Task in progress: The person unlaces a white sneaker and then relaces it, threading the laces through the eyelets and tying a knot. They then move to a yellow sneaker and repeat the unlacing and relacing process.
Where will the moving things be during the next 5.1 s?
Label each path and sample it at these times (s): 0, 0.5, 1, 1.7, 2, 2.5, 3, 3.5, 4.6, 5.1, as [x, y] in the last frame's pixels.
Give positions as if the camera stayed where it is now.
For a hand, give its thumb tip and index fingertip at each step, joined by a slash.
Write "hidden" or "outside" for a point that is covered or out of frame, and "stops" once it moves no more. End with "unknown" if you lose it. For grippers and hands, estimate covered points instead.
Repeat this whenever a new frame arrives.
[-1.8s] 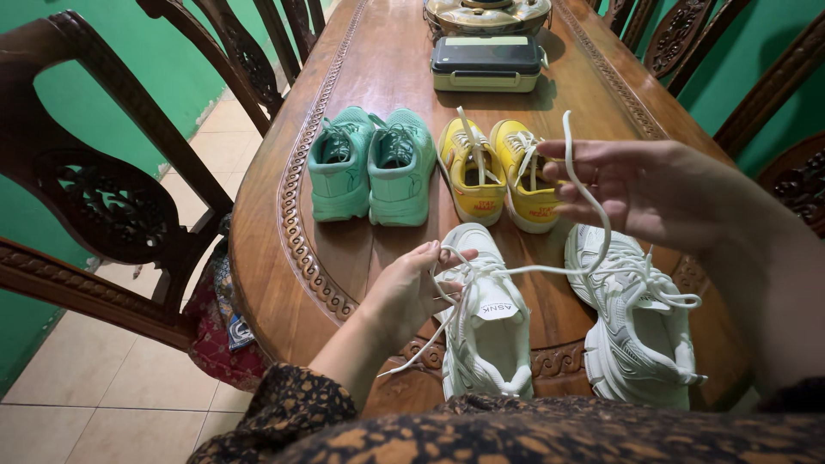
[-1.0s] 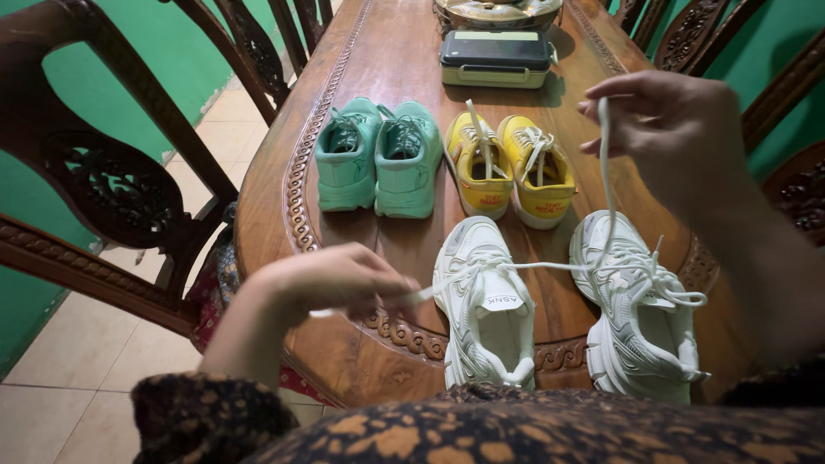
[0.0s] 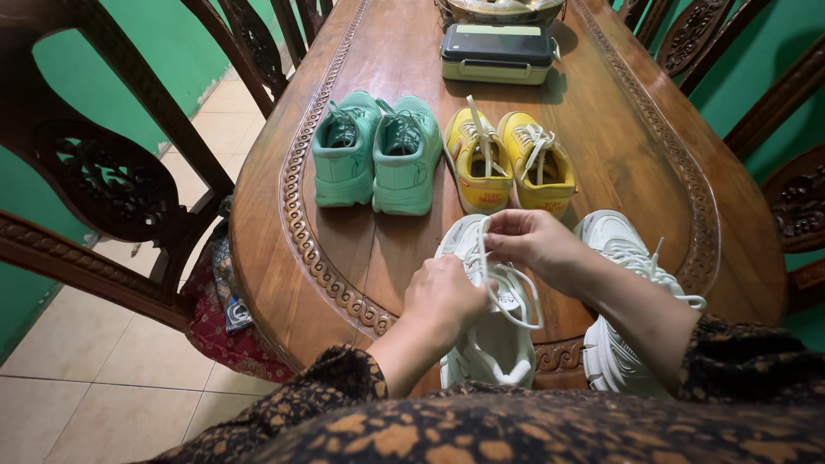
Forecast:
white shoelace: [492, 271] [479, 278] [478, 271] [476, 276] [490, 260] [464, 268] [481, 264] [502, 264] [505, 246] [503, 258]
left hand: [495, 287]/[458, 285] [496, 290]/[470, 285] [481, 279]/[468, 271] [480, 275]/[456, 251] [490, 253]/[472, 263] [447, 247]/[436, 252] [471, 271]/[387, 246] [483, 271]/[477, 233] [499, 267]/[500, 267] [507, 278]/[487, 253]
right hand: [487, 237]/[482, 235] [472, 264]/[460, 247] [477, 256]/[470, 250] [489, 279]/[487, 276] [519, 263]/[516, 277] [485, 277]/[496, 260] [623, 209]/[585, 217] [800, 93]/[724, 126] [654, 113]/[612, 114] [620, 167]/[603, 162]

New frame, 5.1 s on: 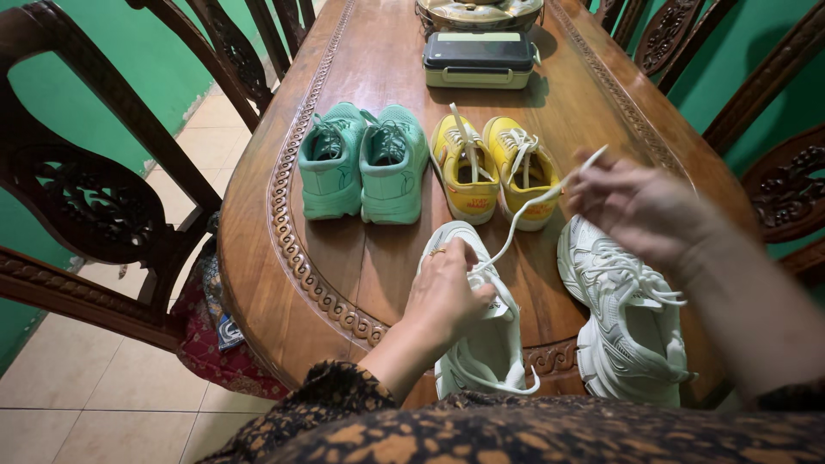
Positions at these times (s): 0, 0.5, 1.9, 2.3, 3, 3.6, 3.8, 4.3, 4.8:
white shoelace: [486, 264] [492, 263] [487, 269] [467, 272] [463, 279] [479, 279] [469, 278] [460, 283] [462, 271]
left hand: [490, 285]/[470, 261] [492, 285]/[484, 277] [477, 278]/[464, 278] [369, 217]/[373, 236] [374, 183]/[392, 185] [440, 241]/[443, 259] [353, 218]/[370, 237] [427, 336]/[412, 339] [465, 279]/[462, 289]
right hand: [592, 170]/[577, 166] [516, 253]/[513, 254] [494, 274]/[503, 279] [496, 273]/[524, 266] [496, 271]/[488, 282] [617, 118]/[586, 133] [605, 138]/[580, 136] [496, 190]/[483, 204] [459, 242]/[456, 231]

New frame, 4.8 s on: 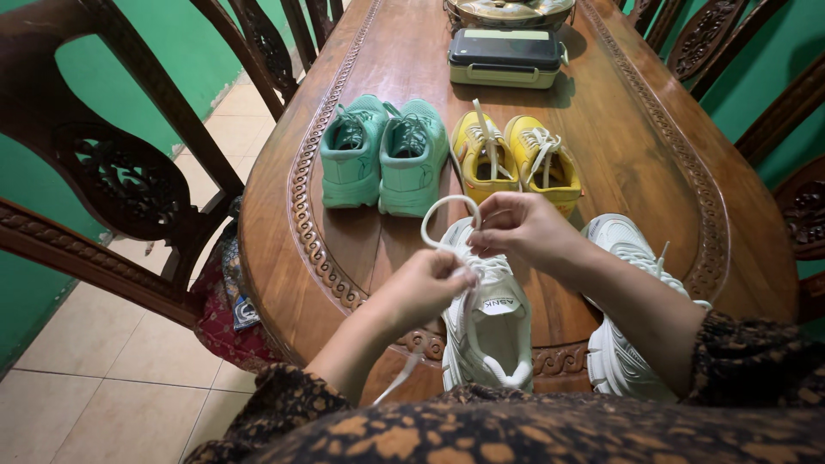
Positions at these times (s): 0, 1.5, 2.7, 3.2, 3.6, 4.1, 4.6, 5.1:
white shoelace: [477, 264] [458, 277] [474, 268] [476, 267] [473, 269] [477, 270] [494, 274] [493, 271]
left hand: [480, 273]/[476, 282] [482, 302]/[442, 295] [458, 279]/[452, 263] [479, 266]/[461, 269] [473, 252]/[463, 260] [475, 280]/[452, 261] [475, 275]/[466, 281] [459, 221]/[454, 241]
right hand: [476, 235]/[473, 225] [471, 281]/[465, 277] [571, 177]/[530, 188] [492, 279]/[489, 270] [485, 293]/[485, 285] [493, 294]/[491, 282] [649, 199]/[628, 215] [536, 282]/[541, 305]

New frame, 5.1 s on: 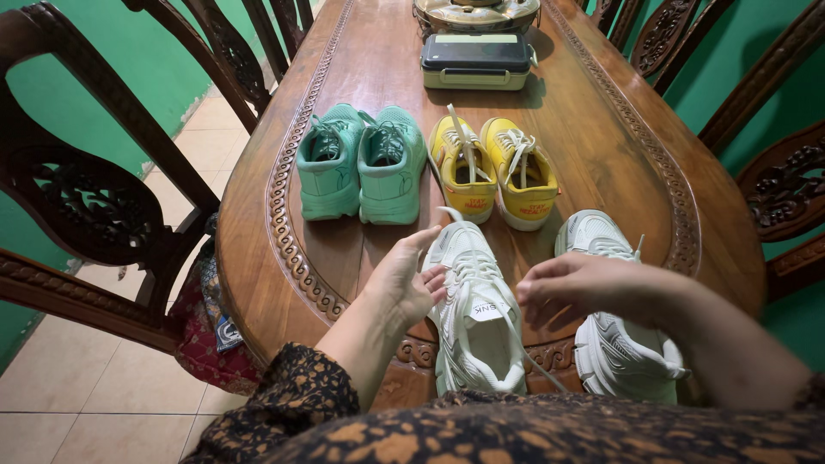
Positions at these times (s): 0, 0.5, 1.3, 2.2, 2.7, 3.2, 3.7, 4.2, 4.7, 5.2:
white shoelace: [476, 275] [478, 280] [469, 272] [494, 269] [493, 272] [492, 274] [471, 272] [487, 278] [507, 283] [484, 287]
left hand: [440, 227]/[436, 246] [486, 241]/[485, 250] [497, 222]/[496, 221] [488, 290]/[483, 276] [495, 293]/[490, 284] [490, 290]/[485, 289] [448, 260]/[433, 284] [467, 298]/[449, 230] [475, 307]/[497, 280] [418, 232]/[423, 247]
right hand: [517, 284]/[524, 306] [489, 282]/[499, 285] [510, 231]/[502, 204] [525, 273]/[518, 272] [520, 279]/[512, 279] [500, 281]/[510, 274] [494, 293]/[486, 285] [545, 251]/[533, 256] [663, 170]/[644, 170] [577, 190]/[571, 182]

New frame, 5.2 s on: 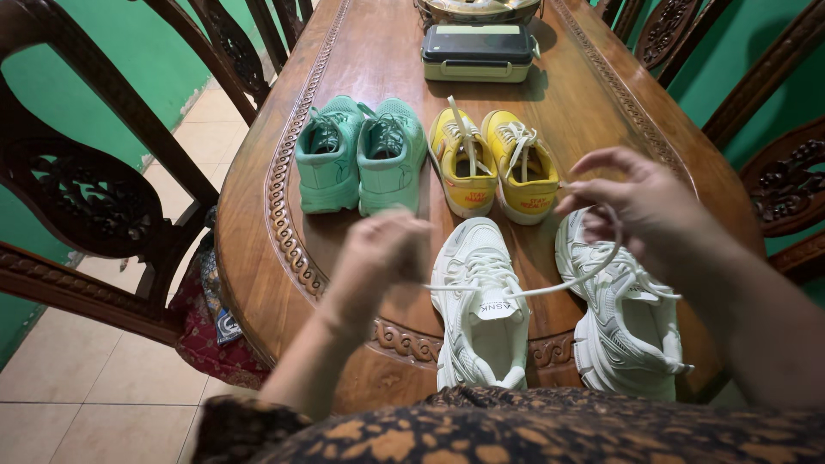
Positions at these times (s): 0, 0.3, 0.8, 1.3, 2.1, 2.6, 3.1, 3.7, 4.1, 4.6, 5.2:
white shoelace: [486, 281] [477, 280] [469, 286] [467, 287] [463, 285] [459, 283] [466, 280] [474, 280] [475, 280] [500, 294] [504, 271]
left hand: [419, 225]/[424, 241] [441, 267]/[439, 266] [471, 317]/[459, 316] [473, 316]/[454, 316] [457, 301]/[456, 301] [457, 290]/[460, 300] [446, 299]/[441, 278] [443, 255]/[444, 272] [496, 205]/[499, 207] [530, 253]/[531, 221] [509, 302]/[506, 286]
right hand: [581, 183]/[574, 175] [495, 228]/[485, 216] [466, 267]/[458, 246] [473, 285]/[463, 276] [466, 278]/[455, 275] [465, 299]/[473, 288] [519, 249]/[529, 272] [557, 287]/[570, 331] [534, 266]/[523, 257] [530, 263]/[523, 262] [537, 282]/[533, 279]

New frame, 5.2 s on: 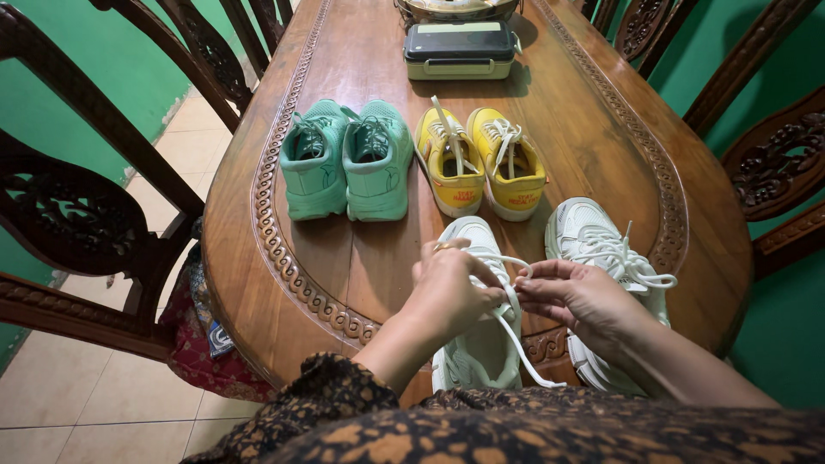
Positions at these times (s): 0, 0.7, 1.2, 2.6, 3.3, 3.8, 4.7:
white shoelace: [495, 272] [490, 273] [488, 273] [490, 272] [496, 275] [464, 288] [480, 292]
left hand: [501, 303]/[497, 287] [495, 290]/[489, 291] [497, 298]/[492, 293] [500, 308]/[490, 298] [503, 302]/[492, 289] [291, 250]/[274, 260] [472, 313]/[435, 305]
right hand: [528, 282]/[524, 278] [517, 283]/[518, 284] [515, 282]/[522, 283] [521, 293]/[519, 293] [509, 296]/[524, 273] [500, 299]/[516, 270] [516, 318]/[516, 304]

